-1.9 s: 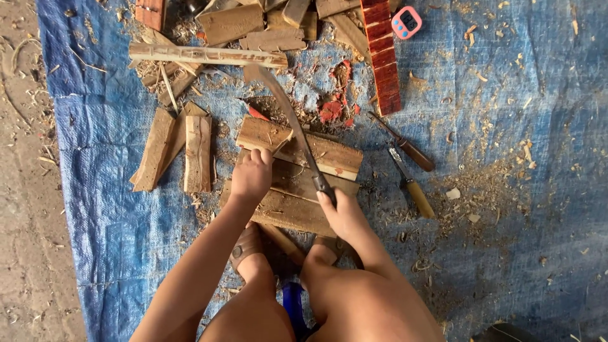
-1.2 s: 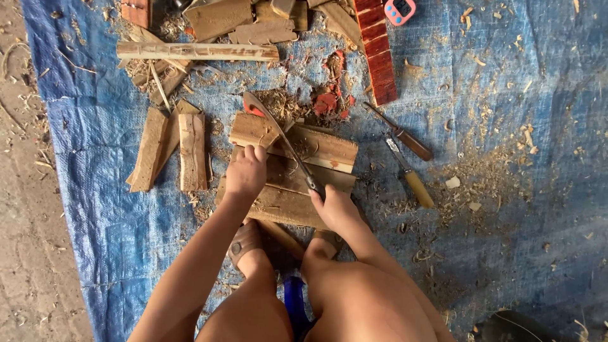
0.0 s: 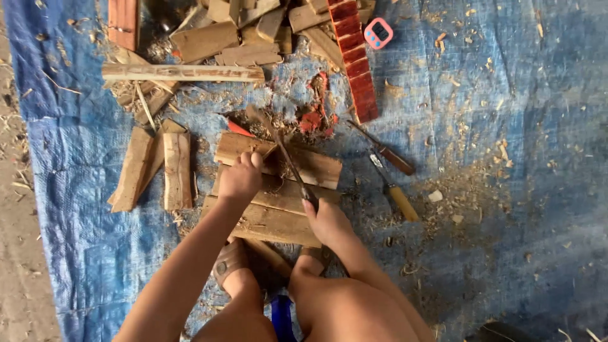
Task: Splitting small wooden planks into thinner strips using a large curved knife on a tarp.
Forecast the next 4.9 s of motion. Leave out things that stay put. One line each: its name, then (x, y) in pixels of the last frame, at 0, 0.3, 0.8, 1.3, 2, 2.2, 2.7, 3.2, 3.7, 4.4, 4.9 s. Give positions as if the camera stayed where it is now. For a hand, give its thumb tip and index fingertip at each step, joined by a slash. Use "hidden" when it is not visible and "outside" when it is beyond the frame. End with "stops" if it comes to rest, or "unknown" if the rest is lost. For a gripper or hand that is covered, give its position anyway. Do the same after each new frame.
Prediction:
left hand: (254, 173)/(254, 169) (255, 173)/(254, 170) (256, 174)/(255, 172) (260, 170)/(251, 169) (258, 172)/(252, 155) (256, 170)/(252, 151) (259, 169)/(253, 165) stops

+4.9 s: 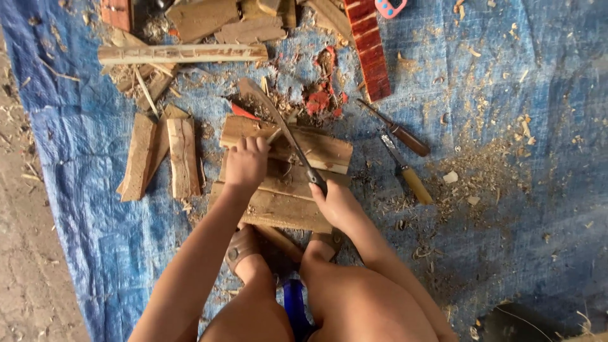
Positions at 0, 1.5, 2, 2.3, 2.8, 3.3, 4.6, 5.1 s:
large curved knife: (305, 162) (305, 159) (307, 168) (305, 162) (318, 149) (303, 162) (314, 149) (302, 167)

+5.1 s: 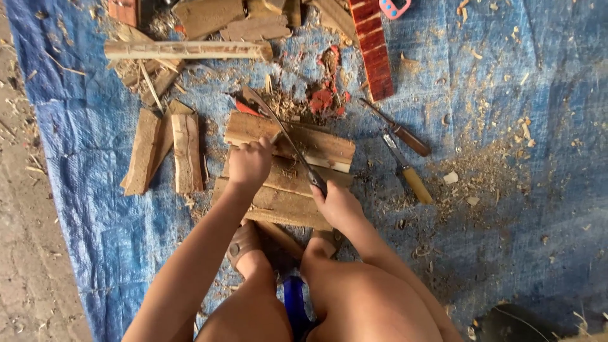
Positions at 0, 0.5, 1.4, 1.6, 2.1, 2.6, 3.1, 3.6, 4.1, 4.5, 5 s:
large curved knife: (304, 163) (303, 164) (303, 164) (303, 160) (316, 146) (300, 161) (310, 146) (299, 159) (297, 163) (299, 162) (304, 158)
left hand: (265, 149)/(259, 152) (271, 151)/(260, 150) (271, 149)/(260, 150) (270, 146)/(258, 148) (266, 146)/(257, 147) (261, 147)/(256, 147) (262, 146)/(256, 147) (260, 147)/(258, 146) (266, 150)/(252, 152) (266, 155)/(248, 137) (258, 151)/(252, 138)
right hand: (315, 187)/(327, 197) (315, 187)/(315, 205) (315, 192)/(330, 199) (313, 187)/(332, 184) (319, 174)/(333, 172) (307, 187)/(322, 196) (314, 178)/(326, 184) (311, 180)/(313, 197) (305, 185)/(320, 193) (309, 184)/(321, 197) (313, 182)/(321, 197)

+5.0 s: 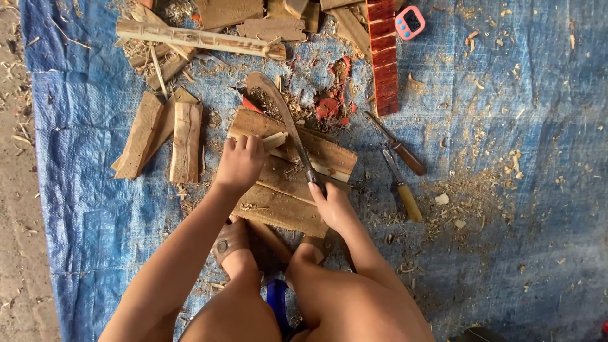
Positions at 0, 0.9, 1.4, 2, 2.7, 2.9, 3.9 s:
large curved knife: (306, 161) (314, 148) (304, 166) (321, 147) (311, 154) (301, 162) (309, 150)
left hand: (261, 150)/(257, 137) (256, 143)/(253, 143) stops
right hand: (313, 186)/(318, 202) (317, 182)/(326, 193) (312, 193)/(323, 204) (318, 182)/(326, 190) (315, 183)/(324, 195) (307, 186)/(318, 197) (312, 179)/(326, 180)

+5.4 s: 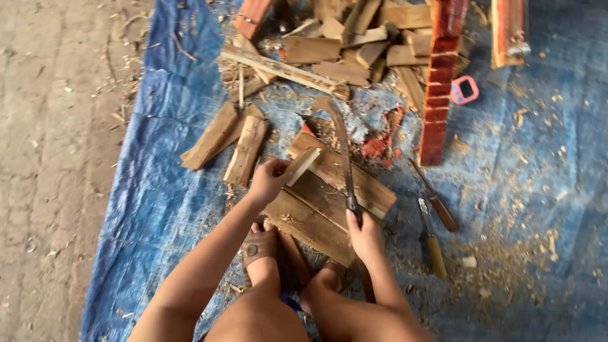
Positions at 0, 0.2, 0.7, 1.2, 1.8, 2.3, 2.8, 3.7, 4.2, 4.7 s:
large curved knife: (349, 183) (349, 184) (358, 187) (355, 189) (359, 202) (352, 198) (356, 202) (357, 198) (383, 198) (348, 218)
small pale wooden slat: (300, 166) (258, 166) (224, 175) (230, 170) stops
narrow brown wooden slat: (353, 21) (353, 21) (353, 21) (353, 21) (353, 21) (353, 21) (353, 21) (369, 17) (319, 122) (326, 187)
left hand: (292, 176)/(289, 166) (252, 175)/(250, 173) (210, 190)/(209, 187) (216, 172)/(215, 169) (293, 76)/(288, 73) (349, 73)/(350, 68) (342, 64)/(357, 41) (352, 46)/(357, 32) (307, 111)/(309, 99) (326, 192)/(327, 186)
right hand: (348, 213)/(350, 231) (349, 213)/(350, 231) (359, 219)/(356, 228) (354, 223)/(350, 232) (347, 237)/(350, 240) (349, 225)/(350, 229) (353, 230)/(352, 234) (352, 227)/(351, 230) (381, 227)/(368, 229) (359, 252)/(354, 258)

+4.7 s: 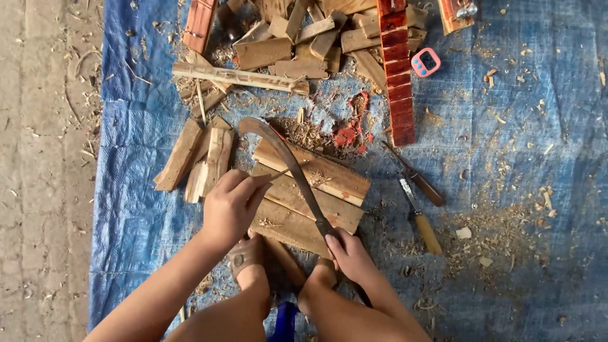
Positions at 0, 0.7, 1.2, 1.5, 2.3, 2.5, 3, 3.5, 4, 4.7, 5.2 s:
narrow brown wooden slat: (267, 180) (282, 173) (286, 173) (285, 170) (286, 172) (279, 168) (281, 173) stops
left hand: (266, 185)/(266, 179) (269, 185)/(271, 182) (270, 184)/(268, 187) (266, 178)/(262, 184) (269, 181)/(264, 189) (261, 175)/(255, 182) (265, 176)/(260, 182) (263, 177)/(259, 182) (267, 181)/(262, 186) (262, 183)/(255, 187) (267, 182)/(262, 187)
right hand: (329, 240)/(326, 247) (332, 244)/(336, 247) (330, 239)/(343, 234) (326, 238)/(337, 237) (327, 237)/(335, 237) (326, 234)/(334, 234) (328, 238)/(336, 240) (332, 235)/(342, 240) (330, 238)/(340, 240) stops

